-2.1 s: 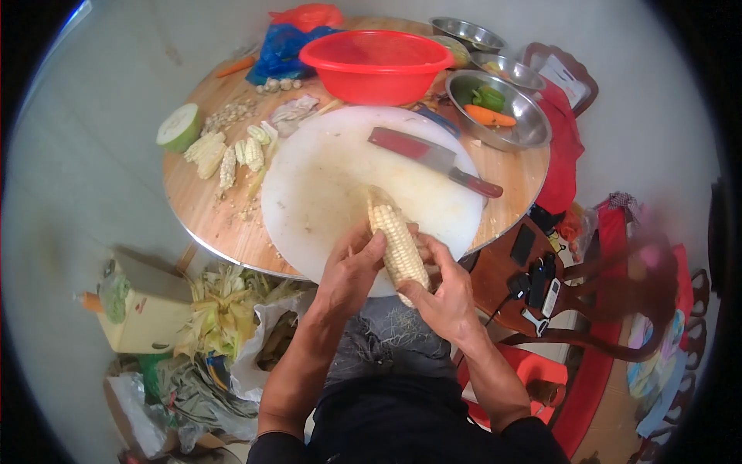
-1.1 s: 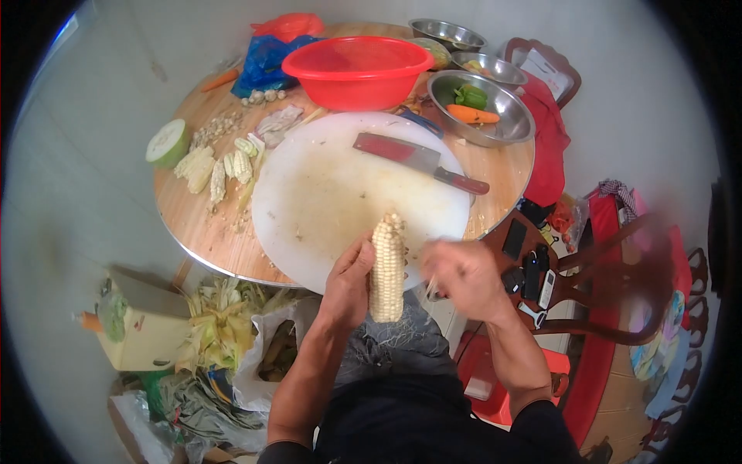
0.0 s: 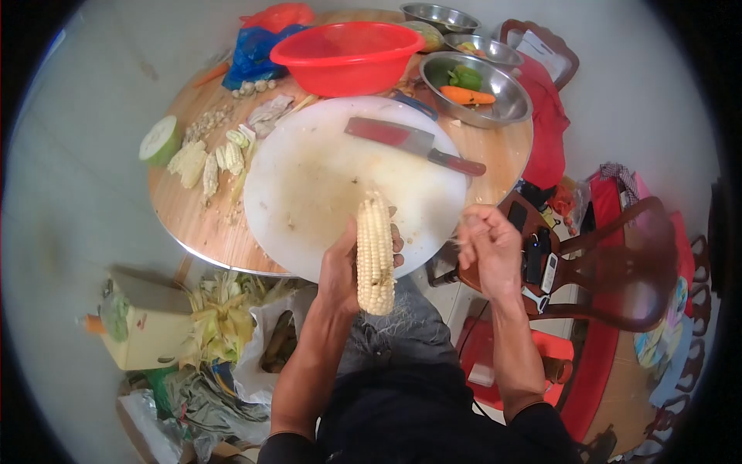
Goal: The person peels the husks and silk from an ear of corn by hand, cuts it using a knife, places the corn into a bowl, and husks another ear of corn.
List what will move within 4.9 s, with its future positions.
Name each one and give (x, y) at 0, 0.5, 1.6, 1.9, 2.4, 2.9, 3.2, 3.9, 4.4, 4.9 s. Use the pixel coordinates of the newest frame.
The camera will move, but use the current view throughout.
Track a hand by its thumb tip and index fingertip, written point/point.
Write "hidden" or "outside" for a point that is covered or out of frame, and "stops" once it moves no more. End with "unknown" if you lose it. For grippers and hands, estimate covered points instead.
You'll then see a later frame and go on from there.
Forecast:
peeled ear of white corn: (374, 254) (372, 249) (341, 237) (288, 229) (338, 234) (357, 235) (365, 232) (386, 225) (397, 232) (410, 228)
left hand: (350, 213)/(390, 211) (333, 215)/(363, 204) (291, 208)/(327, 196) (241, 211)/(273, 187) (328, 238)/(326, 219) (280, 219)/(292, 223) (340, 241)/(341, 250) (362, 277)/(360, 286) (350, 206)/(354, 228) (351, 230)/(351, 244)
right hand: (478, 213)/(468, 212) (418, 252)/(418, 254) (382, 312)/(381, 317) (320, 351)/(312, 330) (339, 279)/(345, 242) (378, 256)/(351, 257) (384, 241)/(357, 256) (421, 210)/(375, 239) (429, 219)/(384, 259) (438, 217)/(406, 265)

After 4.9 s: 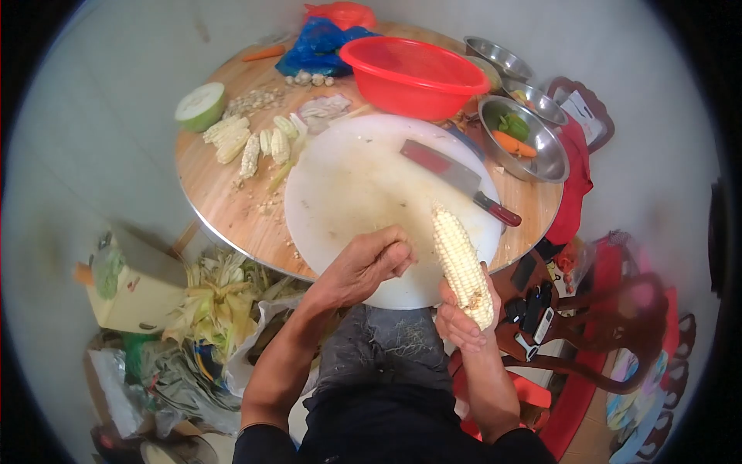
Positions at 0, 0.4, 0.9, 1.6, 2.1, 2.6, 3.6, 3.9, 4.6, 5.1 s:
peeled ear of white corn: (461, 267) (463, 272) (448, 281) (458, 283) (446, 271) (446, 269) (418, 263) (389, 252) (407, 229) (406, 228)
left hand: (412, 258)/(406, 270) (431, 298)/(420, 300) (414, 258)/(406, 277) (425, 277)/(412, 289) (430, 262)/(421, 263) (424, 288)/(419, 285) (233, 250)/(232, 238) (248, 288)/(232, 252) (408, 243)/(402, 220) (405, 247)/(404, 215)
right hand: (485, 261)/(454, 300) (487, 263)/(454, 304) (476, 272)/(439, 314) (486, 277)/(446, 312) (451, 293)/(443, 283) (443, 294)/(455, 278) (412, 292)/(441, 268) (378, 285)/(415, 256) (487, 207)/(486, 193) (484, 198)/(486, 189)

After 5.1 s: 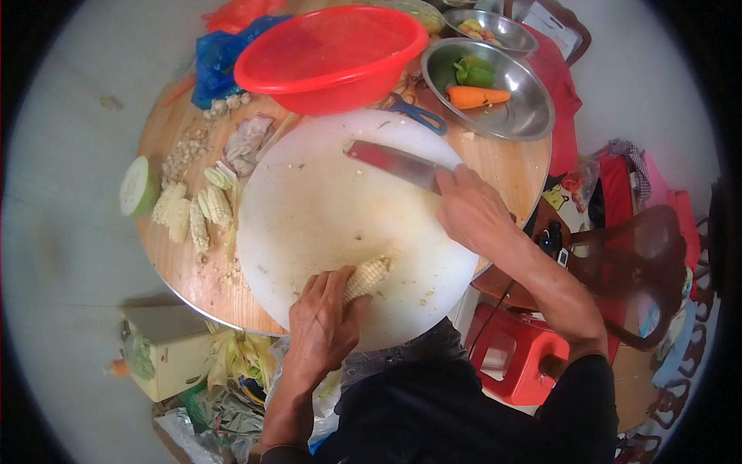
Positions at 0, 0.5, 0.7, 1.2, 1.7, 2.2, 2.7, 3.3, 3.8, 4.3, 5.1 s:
peeled ear of white corn: (361, 282) (355, 268) (354, 268) (353, 267) (352, 268) (351, 264) (352, 262) (316, 290) (317, 286) (295, 281) (333, 273)
cleaver with red handle: (417, 172) (389, 232) (384, 237) (377, 230) (367, 224) (361, 225) (350, 221) (410, 194) (427, 204) (278, 223) (385, 221)
left hand: (365, 302)/(353, 269) (346, 281)/(343, 254) (345, 280)/(342, 253) (355, 284)/(340, 249) (358, 283)/(345, 251) (357, 279)/(344, 250) (354, 276)/(340, 252) (327, 310)/(308, 272) (342, 305)/(308, 268) (322, 296)/(280, 251) (302, 265)/(308, 223)
right hand: (451, 200)/(451, 187) (424, 270)/(436, 266) (417, 274)/(429, 270) (420, 268)/(432, 261) (404, 257)/(418, 251) (409, 261)/(420, 257) (392, 257)/(402, 249) (435, 214)/(440, 216) (447, 214)/(444, 226) (320, 246)/(320, 249) (366, 266)/(379, 249)

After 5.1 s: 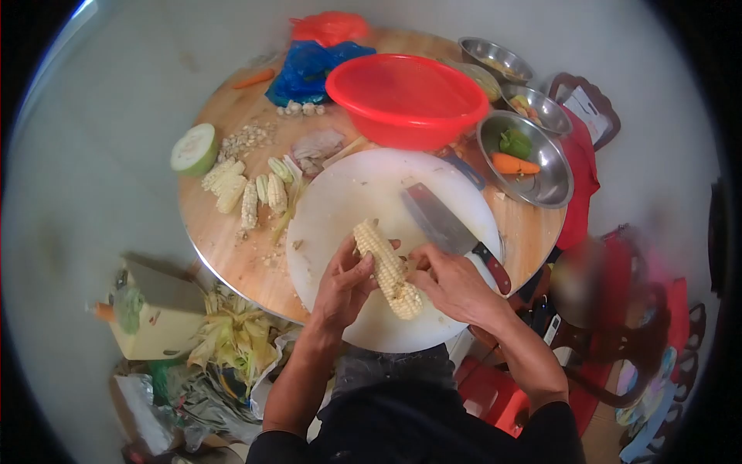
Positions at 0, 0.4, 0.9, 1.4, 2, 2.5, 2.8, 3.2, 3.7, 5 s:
peeled ear of white corn: (387, 269) (371, 269) (386, 270) (403, 272) (404, 269) (408, 278) (396, 271) (394, 268) (401, 273) (404, 262)
left hand: (370, 253)/(374, 226) (359, 248)/(373, 226) (375, 252)/(383, 227) (393, 251)/(401, 227) (397, 252)/(406, 229) (400, 255)/(414, 238) (379, 245)/(403, 232) (376, 241)/(399, 232) (381, 245)/(403, 235) (386, 236)/(400, 233)
right hand: (416, 268)/(425, 260) (479, 227)/(478, 241) (398, 269)/(409, 268) (417, 247)/(429, 252) (429, 247)/(436, 251) (421, 240)/(431, 245) (458, 236)/(461, 248) (425, 284)/(432, 285) (431, 267)/(437, 271) (417, 308)/(437, 264)

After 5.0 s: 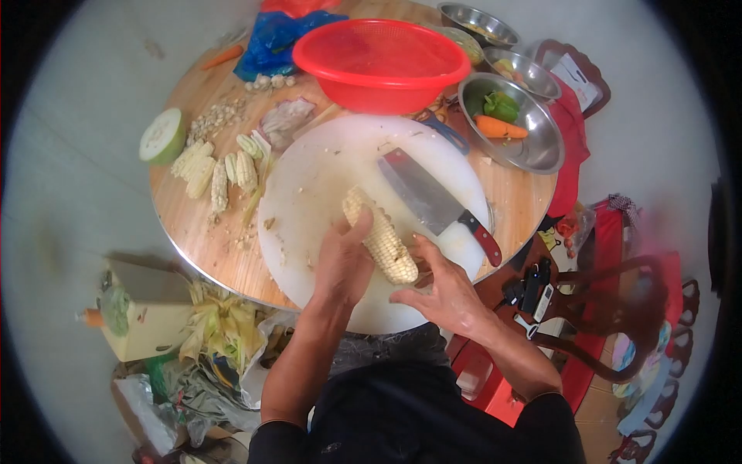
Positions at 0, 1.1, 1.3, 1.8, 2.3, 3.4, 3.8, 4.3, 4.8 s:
peeled ear of white corn: (380, 237) (402, 200) (427, 136) (390, 55) (408, 67) stops
left hand: (360, 208)/(377, 203) (406, 275)/(390, 278) (383, 280)/(376, 289) (340, 261)/(342, 259) (265, 277)/(271, 273) (307, 332)/(304, 329) (303, 335)/(299, 331) (298, 339)/(294, 334) (296, 343)/(293, 338)
right hand: (401, 286)/(420, 236) (425, 238)/(419, 198) (452, 171)/(446, 133) (390, 52)/(399, 64) (401, 56)/(398, 48) (310, 350)/(298, 334) (347, 328)/(339, 319) (371, 278)/(362, 278) (370, 279)/(362, 271)

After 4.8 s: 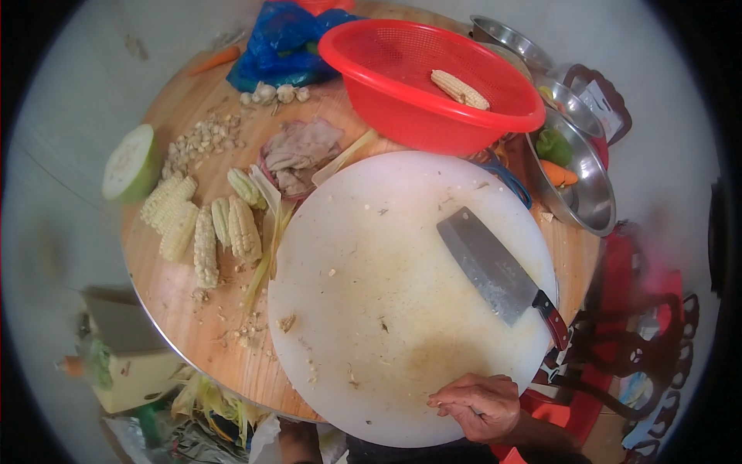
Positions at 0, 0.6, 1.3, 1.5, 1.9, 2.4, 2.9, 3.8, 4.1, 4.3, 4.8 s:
ear of corn in green husk: hidden hidden outside outside outside (460, 394) (552, 413) (427, 383) (393, 356) (451, 415) (505, 422)
long corn husk leaf: hidden hidden hidden hidden hidden hidden hidden (471, 419) (459, 409) (484, 418) (576, 401)
left hand: (306, 406)/(301, 399) (305, 417)/(301, 407) outside outside outside/(125, 429) (500, 398)/(458, 349) (552, 399)/(537, 372) (374, 384)/(435, 316) (321, 333)/(385, 289) (455, 420)/(469, 338) (553, 431)/(535, 360)
right hand: (444, 402)/(437, 399) (433, 412)/(423, 415) outside outside outside/(405, 458) (526, 436)/(572, 378) (592, 420)/(619, 383) (499, 430)/(491, 430) (479, 426)/(475, 425) (480, 446)/(490, 416) (478, 441)/(502, 441)

